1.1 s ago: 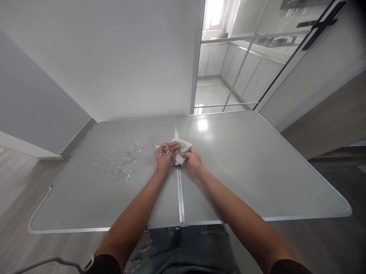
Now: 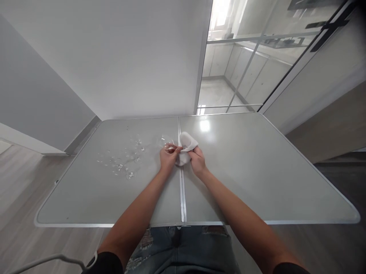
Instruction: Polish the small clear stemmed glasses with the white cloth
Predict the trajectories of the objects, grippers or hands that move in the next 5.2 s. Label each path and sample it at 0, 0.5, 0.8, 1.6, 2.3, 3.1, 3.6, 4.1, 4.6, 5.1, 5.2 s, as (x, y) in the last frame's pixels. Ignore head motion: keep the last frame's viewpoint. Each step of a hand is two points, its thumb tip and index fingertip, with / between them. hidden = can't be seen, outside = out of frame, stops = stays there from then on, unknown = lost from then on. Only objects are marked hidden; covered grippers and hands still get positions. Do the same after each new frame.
white cloth: (186, 148) (191, 147) (197, 151) (189, 147) (182, 154) (189, 161) (191, 159) (208, 149) (208, 149) (220, 155) (225, 164)
small clear stemmed glass: (170, 145) (188, 152) (194, 151) (168, 142) (163, 143) (183, 143) (187, 145) (209, 136) (211, 136) (210, 142) (210, 142)
left hand: (181, 147)/(177, 147) (193, 161)/(187, 166) (188, 164)/(189, 164) (177, 145)/(179, 147) (172, 143)/(174, 144) (182, 148)/(184, 154) (184, 152)/(188, 152) (183, 149)/(185, 148) (185, 150)/(186, 155) (152, 172)/(155, 180) (137, 177)/(137, 181)
right hand: (187, 151)/(185, 145) (195, 143)/(193, 143) (198, 139)/(199, 146) (196, 140)/(192, 140) (179, 157)/(176, 149) (184, 148)/(184, 145) (182, 150)/(184, 147) (204, 137)/(207, 135) (207, 139)/(210, 137) (225, 160)/(225, 161) (228, 163)/(229, 161)

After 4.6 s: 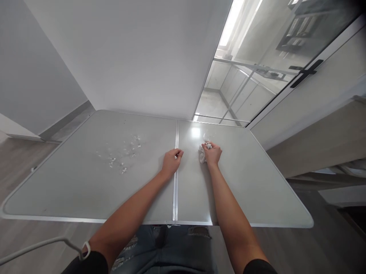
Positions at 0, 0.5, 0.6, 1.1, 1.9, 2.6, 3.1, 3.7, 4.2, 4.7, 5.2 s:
white cloth: (203, 154) (214, 161) (217, 169) (211, 170) (181, 165) (193, 193) (192, 197) (191, 202) (190, 207) (192, 209) (194, 212)
small clear stemmed glass: (122, 164) (122, 164) (122, 164) (120, 165) (167, 175) (177, 203) (181, 197) (180, 193) (176, 214) (177, 210) (179, 198)
left hand: (183, 152)/(184, 157) (152, 168)/(153, 176) (135, 171)/(134, 176) (131, 166)/(116, 163) (168, 181)/(166, 168) (177, 216)/(177, 201) (182, 210)/(181, 195) (176, 204)/(177, 190) (174, 220)/(165, 226) (172, 226)/(173, 213) (176, 213)/(178, 197)
right hand: (204, 144)/(206, 143) (218, 166)/(218, 166) (221, 168)/(221, 167) (218, 167)/(218, 165) (184, 185)/(182, 162) (198, 221)/(183, 198) unknown

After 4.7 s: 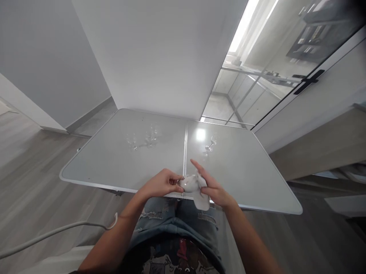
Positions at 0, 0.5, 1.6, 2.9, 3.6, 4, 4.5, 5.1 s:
white cloth: (200, 179) (202, 181) (187, 162) (186, 162) (183, 159) (191, 152) (188, 162) (178, 146)
small clear stemmed glass: (188, 183) (190, 175) (182, 156) (181, 153) (187, 159) (189, 155) (184, 158) (179, 148)
left hand: (185, 190)/(185, 185) (188, 182)/(189, 174) (179, 162)/(181, 154) (177, 158)/(179, 162) (181, 164)/(178, 167) (186, 161)/(180, 164) (182, 163)/(177, 163) (180, 157)/(180, 157)

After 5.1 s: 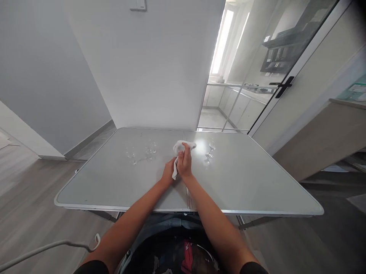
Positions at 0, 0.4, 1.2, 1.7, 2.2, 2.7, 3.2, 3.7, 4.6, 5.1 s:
white cloth: (179, 153) (173, 161) (177, 169) (177, 166) (178, 170) (176, 165) (177, 165) (177, 166) (175, 170) (189, 157)
small clear stemmed glass: (180, 155) (173, 159) (172, 154) (174, 157) (175, 157) (174, 158) (175, 157) (175, 158) (175, 159) (164, 152)
left hand: (182, 166)/(182, 166) (176, 162)/(176, 166) (173, 155)/(171, 149) (178, 161)/(171, 149) (174, 159)/(173, 149) (174, 158)/(172, 148) (174, 157)/(173, 150) (174, 158)/(173, 149) (176, 157)/(175, 151) (164, 152)/(164, 145)
right hand: (183, 150)/(182, 144) (174, 158)/(176, 148) (182, 167)/(175, 156) (179, 166)/(181, 161) (178, 168)/(178, 168) (178, 166)/(177, 165) (178, 166)/(179, 165) (179, 166)/(179, 165) (178, 165)/(177, 166) (194, 154)/(193, 153)

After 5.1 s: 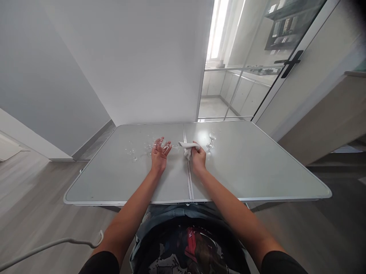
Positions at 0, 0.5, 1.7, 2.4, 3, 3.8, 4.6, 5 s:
white cloth: (189, 149) (182, 156) (179, 155) (179, 152) (180, 151) (180, 147) (186, 165) (194, 164)
small clear stemmed glass: (162, 146) (170, 149) (170, 153) (168, 154) (169, 154) (168, 152) (169, 152) (175, 154)
left hand: (161, 146)/(162, 140) (176, 152)/(167, 143) (178, 152)/(173, 152) (177, 151)/(173, 151) (178, 152)/(172, 152) (176, 151)/(171, 151) (176, 151)/(171, 151) (181, 156)/(179, 153)
right hand: (193, 146)/(193, 145) (187, 150)/(189, 150) (184, 152)/(183, 151) (184, 151)/(182, 150) (184, 151)/(182, 149) (181, 155)/(176, 147) (178, 156)/(176, 153) (179, 157)/(178, 157)

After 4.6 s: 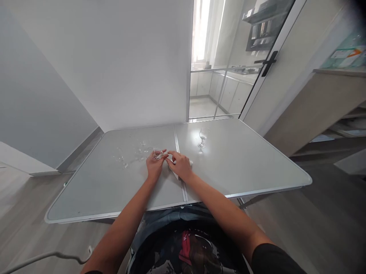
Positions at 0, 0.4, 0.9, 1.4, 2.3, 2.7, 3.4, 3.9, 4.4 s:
white cloth: (178, 167) (186, 165) (207, 162) (222, 153) (221, 154) (220, 155) (221, 162) (221, 163) (210, 160)
small clear stemmed glass: (160, 155) (167, 157) (210, 142) (215, 140) (213, 141) (212, 141) stops
small clear stemmed glass: (141, 153) (141, 153) (141, 153) (141, 153) (141, 153) (141, 153) (141, 153) (137, 154) (155, 152)
left hand: (167, 153)/(161, 154) (173, 158)/(170, 156) (169, 155)/(166, 152) (166, 153)/(166, 153) (166, 153)/(166, 155) (166, 153)/(166, 155) (144, 152)/(140, 153) (146, 151)/(129, 149) (154, 150)/(152, 144)
right hand: (169, 159)/(167, 156) (171, 160)/(170, 160) (207, 144)/(207, 145) (214, 144)/(214, 145) (211, 145)/(213, 146) (211, 144)/(215, 143) (216, 155)/(226, 151) (226, 160)/(227, 158) unknown

